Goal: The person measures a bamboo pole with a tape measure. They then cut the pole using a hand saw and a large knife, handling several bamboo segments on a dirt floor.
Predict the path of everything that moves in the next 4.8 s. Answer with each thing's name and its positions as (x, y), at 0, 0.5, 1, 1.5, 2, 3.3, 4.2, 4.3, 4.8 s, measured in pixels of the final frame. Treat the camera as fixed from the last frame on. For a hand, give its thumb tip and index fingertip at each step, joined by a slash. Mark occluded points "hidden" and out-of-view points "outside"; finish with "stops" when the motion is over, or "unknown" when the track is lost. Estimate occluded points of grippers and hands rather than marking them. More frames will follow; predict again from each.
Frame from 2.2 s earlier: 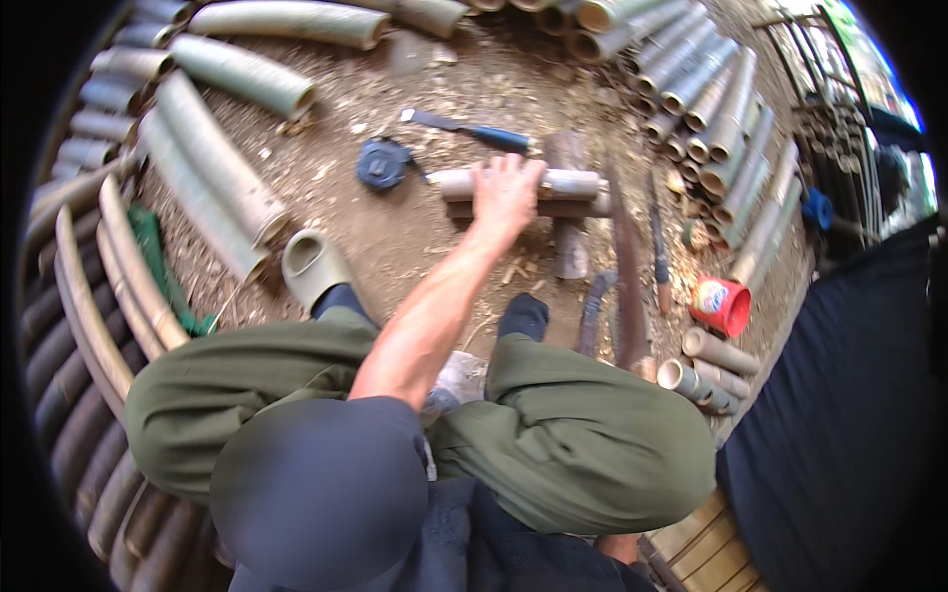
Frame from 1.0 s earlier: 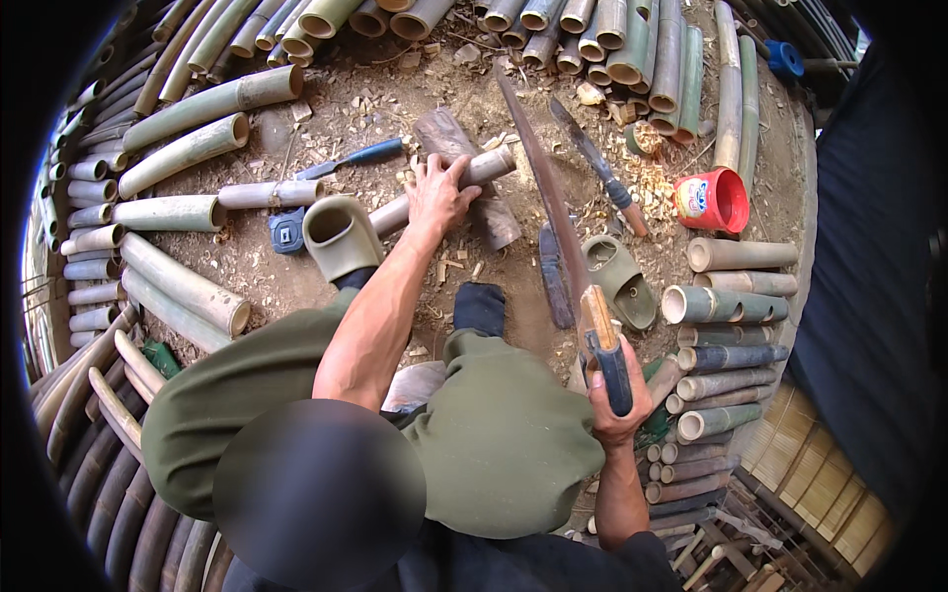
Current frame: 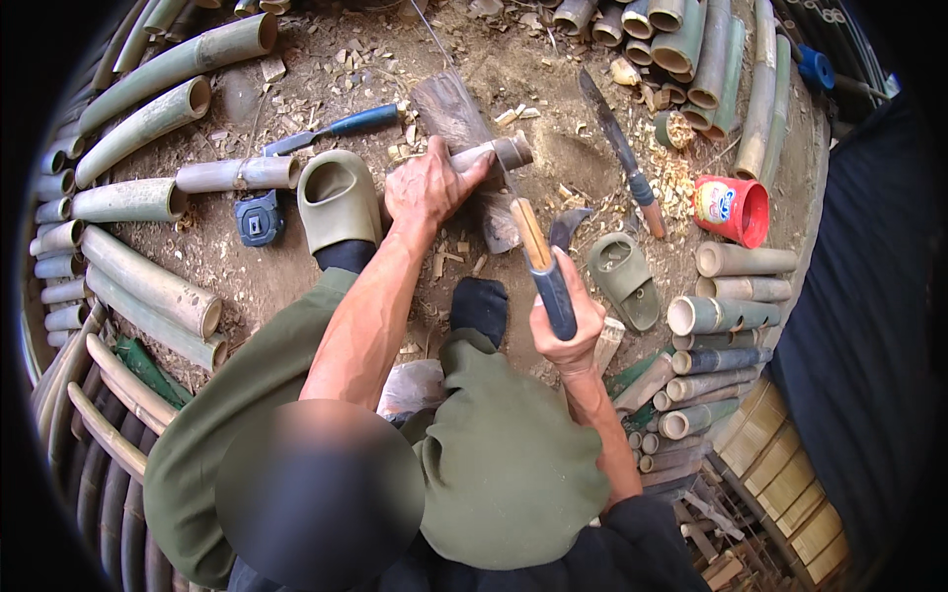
hand saw with wooden handle: (496, 155) (510, 199) (553, 312) (512, 164) (510, 172) (508, 187) (516, 235) (523, 252) (523, 227)
brown bamboo tube: (450, 169) (442, 173) (439, 178) (453, 182) (454, 172) (455, 171) (460, 199) (467, 206) (461, 198)
left hand: (484, 162)/(440, 161) (476, 161)/(434, 163) (463, 150)/(424, 163) (467, 118)/(426, 119) (481, 147)/(433, 155) (473, 158)/(435, 167) (478, 180)/(440, 181) (482, 186)/(443, 185) (487, 159)/(448, 165)
right hand: (542, 297)/(559, 251) (558, 342)/(575, 301) (581, 421)/(595, 386) (557, 313)/(577, 265) (549, 317)/(567, 263) (553, 326)/(571, 276) (537, 367)/(561, 323) (537, 375)/(561, 333) (537, 360)/(562, 316)

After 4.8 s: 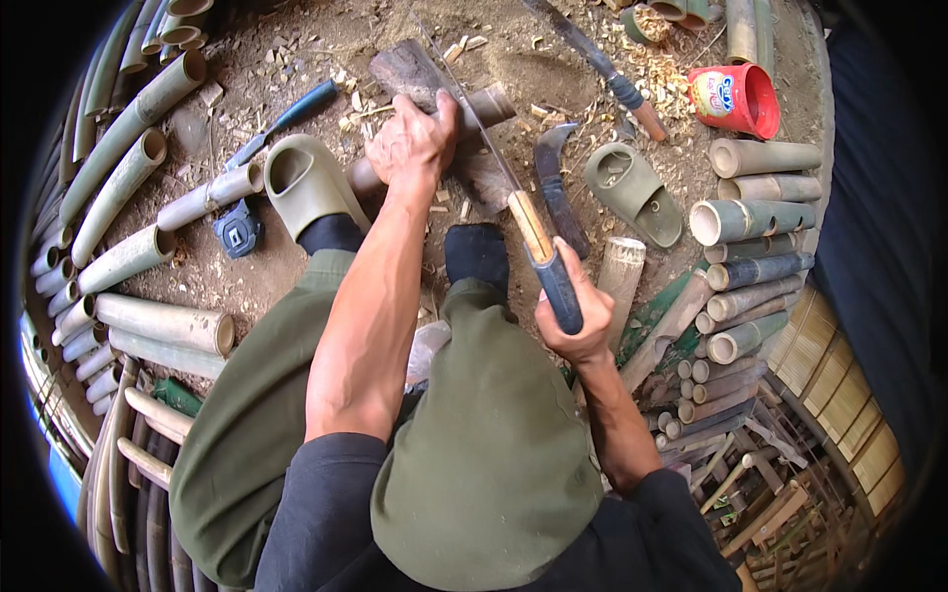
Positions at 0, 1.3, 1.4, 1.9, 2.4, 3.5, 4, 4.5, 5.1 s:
hand saw with wooden handle: (496, 155) (461, 106) (502, 185) (527, 244) (522, 231) (468, 153) (759, 287) stops
brown bamboo tube: (421, 144) (425, 142) (414, 145) (413, 144) (407, 146) hidden (383, 160) (383, 160) (164, 218)
wooden chopping block: (444, 126) (444, 126) (444, 126) (444, 126) (444, 126) (444, 126) (444, 126) (444, 126) (445, 167)
left hand: (444, 97)/(409, 116) (434, 106)/(412, 115) (426, 105)/(405, 117) (417, 105)/(395, 117) (418, 106)/(397, 116) (555, 125)/(544, 109) unknown
right hand: (547, 298)/(564, 243) (531, 256)/(546, 200) (560, 324)/(578, 272) (590, 377)/(602, 334) (592, 362)/(602, 316) (538, 289)/(558, 234) (735, 346)/(764, 344) (721, 310)/(752, 296) (474, 233)/(489, 205)

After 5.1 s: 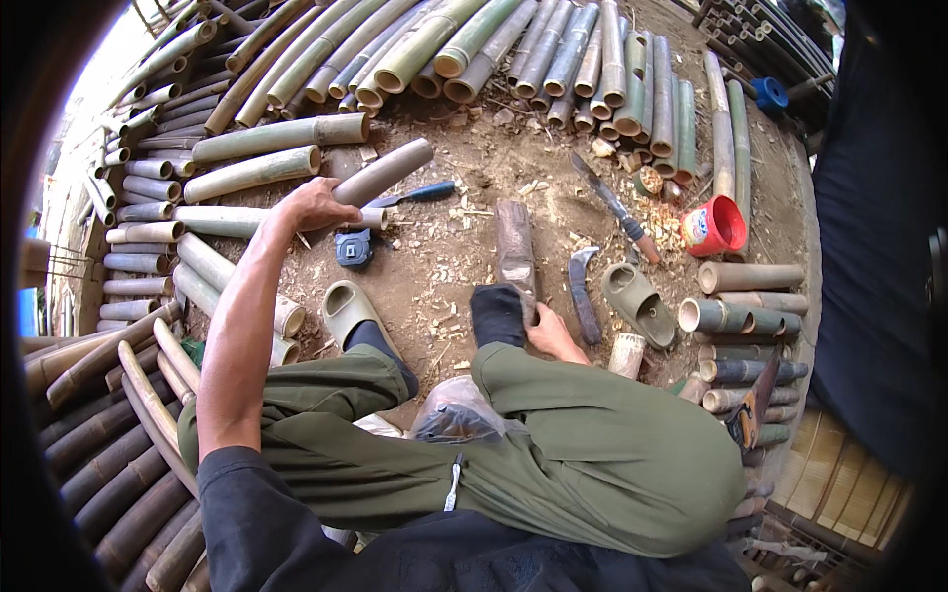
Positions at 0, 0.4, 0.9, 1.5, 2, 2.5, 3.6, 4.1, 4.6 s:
brown bamboo tube: (373, 178) (455, 237) (459, 255) (456, 260) (461, 256) (463, 255) (467, 255) (464, 261) (466, 253)
large straight knife: (616, 209) (619, 202) (620, 199) (488, 216) (501, 230) (505, 205) (522, 245) (517, 245) (520, 236)
left hand: (360, 217)/(350, 196) (415, 270)/(409, 251) (425, 284)/(430, 269) (444, 279)/(420, 282) (446, 286)/(423, 272) (439, 298)/(433, 266) (430, 288)/(434, 262) (431, 298)/(438, 262) (431, 289)/(440, 260)
right hand: (523, 318)/(536, 305) (631, 259)/(644, 238) (630, 244)/(631, 240) (526, 285)/(535, 270) (536, 285)/(546, 276) (534, 276)/(543, 267) (536, 283)/(549, 273) (543, 300)/(555, 295) (542, 290)/(553, 284)

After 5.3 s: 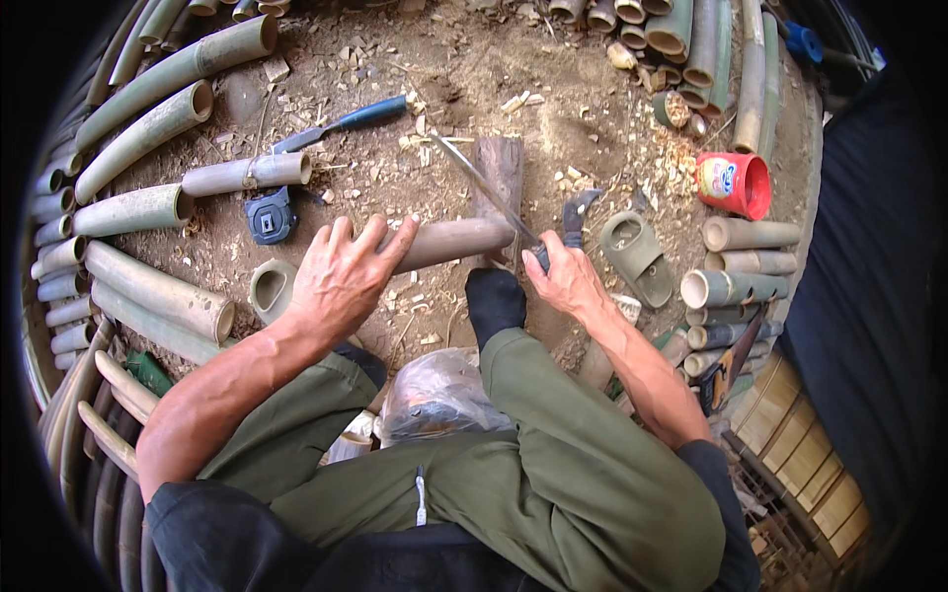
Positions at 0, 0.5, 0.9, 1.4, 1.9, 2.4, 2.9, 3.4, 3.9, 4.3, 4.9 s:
brown bamboo tube: (430, 244) (436, 251) (433, 251) (430, 244) (457, 209) (423, 241) (426, 240) (434, 244) (436, 248) (437, 245) (437, 259)
large straight knife: (496, 200) (512, 189) (498, 213) (511, 201) (587, 213) (513, 222) (493, 190) (512, 217) (521, 172) (533, 174) (506, 209)
left hand: (383, 276)/(404, 218) (407, 286)/(396, 244) (395, 292)/(403, 234) (377, 268)/(391, 216) (404, 240)/(416, 157) (385, 269)/(359, 234) (404, 262)/(348, 244) (397, 280)/(375, 237) (397, 285)/(381, 244) (388, 285)/(390, 234) (399, 296)/(392, 245)
right hand: (526, 256)/(540, 244) (529, 259)/(545, 241) (527, 254)/(543, 236) (532, 257)/(544, 249) (580, 274)/(580, 271) (541, 276)/(554, 257) (526, 263)/(540, 243) (528, 262)/(543, 244) (527, 260)/(542, 237) (527, 260)/(542, 236) (531, 260)/(545, 250)

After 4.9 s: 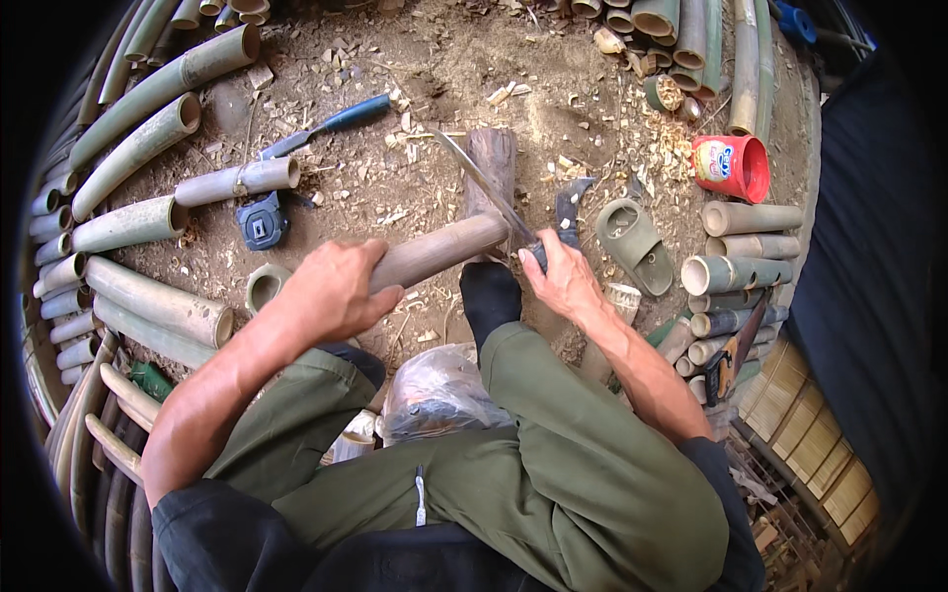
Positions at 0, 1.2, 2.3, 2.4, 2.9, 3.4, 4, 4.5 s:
brown bamboo tube: (427, 255) (430, 243) (422, 246) (414, 223) (352, 25) stops
pale grey bamboo tube with a node: (235, 182) (235, 182) (235, 182) (235, 182) (238, 182) (427, 243) stops
large straight knife: (498, 200) (498, 193) (495, 199) (521, 190) (571, 218) (534, 196) (506, 204) (495, 162)
left hand: (390, 294)/(381, 243) (389, 297)/(383, 239) (366, 278)/(389, 229) (358, 248)/(373, 198) (218, 207)/(217, 169) (404, 279)/(386, 237) (397, 264)/(362, 240) (383, 280)/(368, 235)
right hand: (525, 251)/(539, 240) (528, 244)/(542, 230) (527, 249)/(540, 240) (538, 247)/(546, 240) (570, 269)/(569, 272) (549, 267)/(559, 247) (530, 254)/(543, 238) (519, 254)/(536, 228)

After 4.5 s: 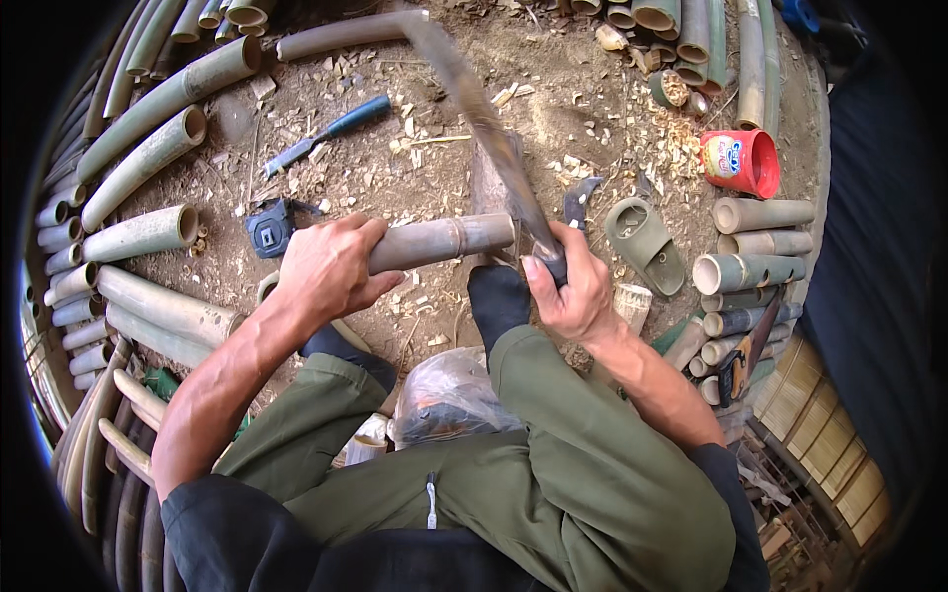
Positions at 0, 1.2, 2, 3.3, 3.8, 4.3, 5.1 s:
pale grey bamboo tube with a node: (430, 241) (439, 246) (437, 251) (434, 251) (440, 250) (443, 254) (490, 301)
large straight knife: (504, 163) (513, 197) (509, 199) (507, 196) (511, 197) (506, 174) (504, 237)
left hand: (393, 282)/(378, 238) (397, 279)/(390, 240) (392, 293)/(398, 231) (392, 304)/(399, 239) (393, 294)/(401, 234) (381, 288)/(418, 235) (490, 387)/(441, 303)
right hand: (529, 256)/(547, 229) (539, 254)/(555, 238) (535, 252)/(548, 235) (535, 254)/(548, 239) (540, 248)/(555, 237) (528, 250)/(544, 229) (544, 296)/(557, 275)

